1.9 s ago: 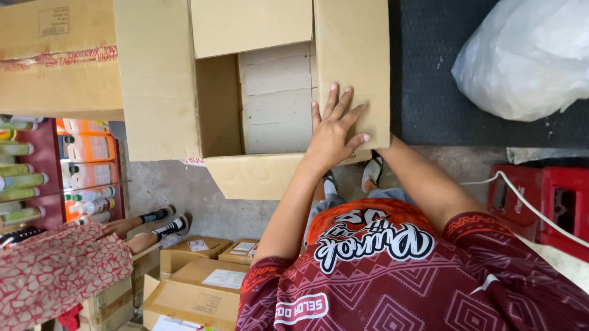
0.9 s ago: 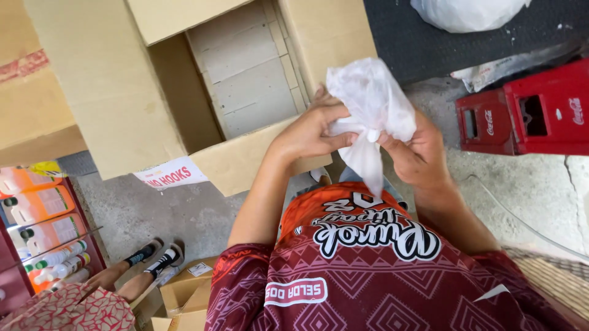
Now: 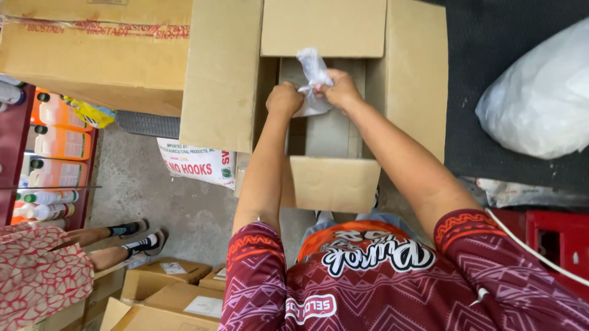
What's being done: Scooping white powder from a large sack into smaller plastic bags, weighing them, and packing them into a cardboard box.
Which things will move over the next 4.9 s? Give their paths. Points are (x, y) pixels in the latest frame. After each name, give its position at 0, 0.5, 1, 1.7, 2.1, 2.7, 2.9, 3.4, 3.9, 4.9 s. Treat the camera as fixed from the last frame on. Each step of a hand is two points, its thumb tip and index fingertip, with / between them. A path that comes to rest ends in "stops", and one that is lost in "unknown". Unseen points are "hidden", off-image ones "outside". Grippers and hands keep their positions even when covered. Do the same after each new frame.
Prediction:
small knotted plastic bag of powder: (313, 85) (306, 75) (312, 75) (321, 74) stops
left hand: (304, 92)/(300, 89) (297, 71)/(292, 71) (306, 71)/(297, 66) (407, 111)/(416, 77) (519, 160)/(543, 122) outside outside outside outside outside
right hand: (315, 85)/(314, 79) (311, 74)/(307, 71) (312, 79)/(313, 73) (408, 110)/(403, 91) (518, 163)/(526, 136) outside outside outside outside outside

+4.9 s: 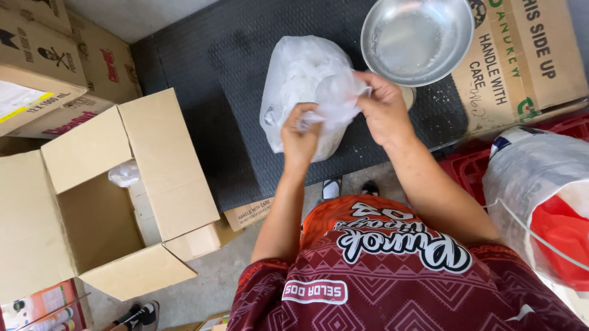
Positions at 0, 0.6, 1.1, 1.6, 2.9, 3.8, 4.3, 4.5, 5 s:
open thin translucent plastic bag: (333, 99) (334, 109) (316, 111) (334, 105) (420, 39) (410, 37) (425, 25) (424, 37) (444, 46)
left hand: (320, 122)/(319, 110) (307, 129)/(300, 116) (281, 105)/(290, 96) (302, 97)/(305, 85) (377, 47)/(392, 28) (379, 61)/(379, 28) (393, 60)/(383, 33) (397, 57)/(385, 41) (417, 73)/(411, 41)
right hand: (346, 99)/(347, 81) (367, 83)/(363, 82) (348, 113)/(343, 112) (367, 105)/(367, 81) (476, 18)/(473, 6) (441, 65)/(439, 22) (415, 56)/(410, 45) (407, 73)/(431, 40) (415, 76)/(410, 69)

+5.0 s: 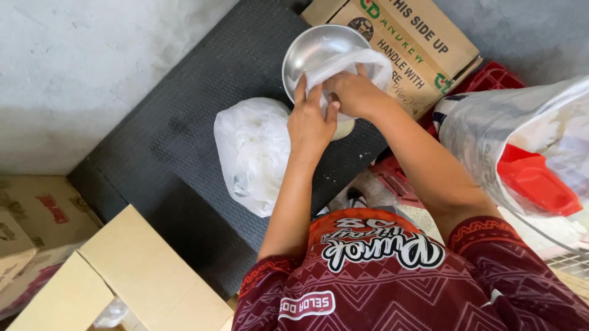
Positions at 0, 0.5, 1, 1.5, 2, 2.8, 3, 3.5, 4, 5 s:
open thin translucent plastic bag: (348, 74) (381, 53) stops
red plastic scoop: (536, 179) (536, 179) (536, 179) (520, 128) (535, 122) (527, 129) (519, 138) (510, 139) (531, 138) (574, 157)
left hand: (337, 105)/(319, 82) (371, 112)/(375, 82) (518, 130)/(538, 99) (521, 139)/(541, 109) (507, 142)/(518, 112) (505, 149)/(516, 113) (505, 148)/(518, 111) (506, 146)/(519, 107) (504, 145)/(518, 108) (468, 126)/(484, 94)
right hand: (338, 104)/(332, 99) (406, 122)/(395, 105) (587, 137)/(588, 123) (546, 143)/(566, 132) (563, 141)/(569, 134) (554, 141)/(568, 138) (550, 154)/(561, 142) (540, 155)/(545, 147) (567, 156)/(580, 144) outside

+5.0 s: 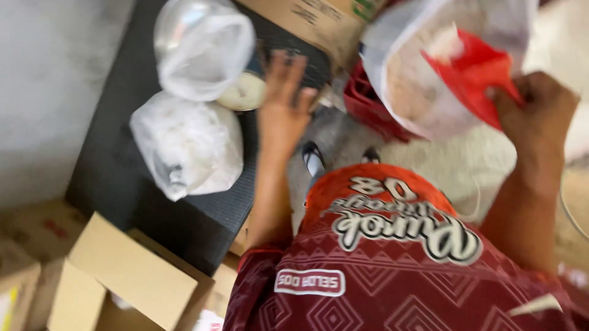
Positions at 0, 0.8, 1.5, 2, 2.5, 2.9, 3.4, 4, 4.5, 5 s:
open thin translucent plastic bag: (206, 53) (206, 53) (236, 72) (235, 65) (206, 68) (176, 84) stops
red plastic scoop: (474, 74) (476, 79) (285, 68) (267, 56) (251, 45) (257, 54) (337, 58) (443, 70) (406, 86) (396, 79)
left hand: (311, 90)/(301, 58) (328, 79)/(328, 50) (233, 75)/(233, 49) (225, 57)/(233, 34) (217, 71)/(215, 35) (220, 97)/(199, 64) (296, 120)/(289, 82) (349, 123)/(351, 85) (346, 120)/(356, 90) (349, 117)/(355, 87)
right hand: (495, 95)/(510, 97) (496, 80)/(502, 77) (315, 77)/(321, 65) unknown

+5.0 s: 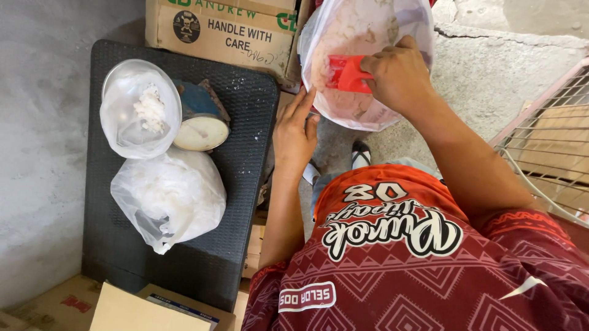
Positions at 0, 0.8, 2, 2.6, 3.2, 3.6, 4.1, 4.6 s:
open thin translucent plastic bag: (140, 112) (140, 112) (140, 112) (140, 112) (140, 112) (115, 180) (126, 172) (125, 170)
red plastic scoop: (350, 74) (351, 83) (356, 80) (304, 95) (169, 134) (137, 151) (126, 154) (130, 152)
left hand: (315, 118)/(312, 88) (314, 116)/(307, 86) (310, 119)/(302, 89) (237, 136)/(210, 117) (153, 179)/(120, 168) (151, 175)/(128, 165) (155, 176)/(128, 164) (147, 178)/(113, 164)
right hand: (367, 82)/(367, 70) (370, 92)/(368, 82) (382, 92)/(393, 86) (335, 106)/(348, 103) (195, 129)/(190, 118) (148, 145)/(136, 138) (137, 146)/(121, 143) (145, 145)/(135, 137)

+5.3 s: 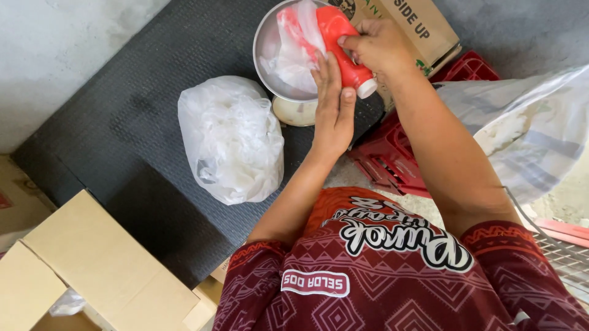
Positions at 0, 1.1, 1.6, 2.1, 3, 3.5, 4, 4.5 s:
red plastic scoop: (336, 44) (346, 72) (366, 64) (460, 61) (514, 96) (485, 101) (506, 86) (518, 60)
left hand: (351, 90)/(330, 54) (278, 51)/(291, 38) (282, 74)/(278, 62) (362, 82)/(312, 44) (447, 89)/(473, 60) (452, 94)/(480, 64) stops
right hand: (341, 40)/(345, 41) (361, 67)/(365, 69) (384, 72)/(392, 53) (481, 60)/(487, 53) (531, 114)/(542, 107) (493, 116)/(503, 113) (514, 103)/(522, 98) (519, 79)/(518, 76)

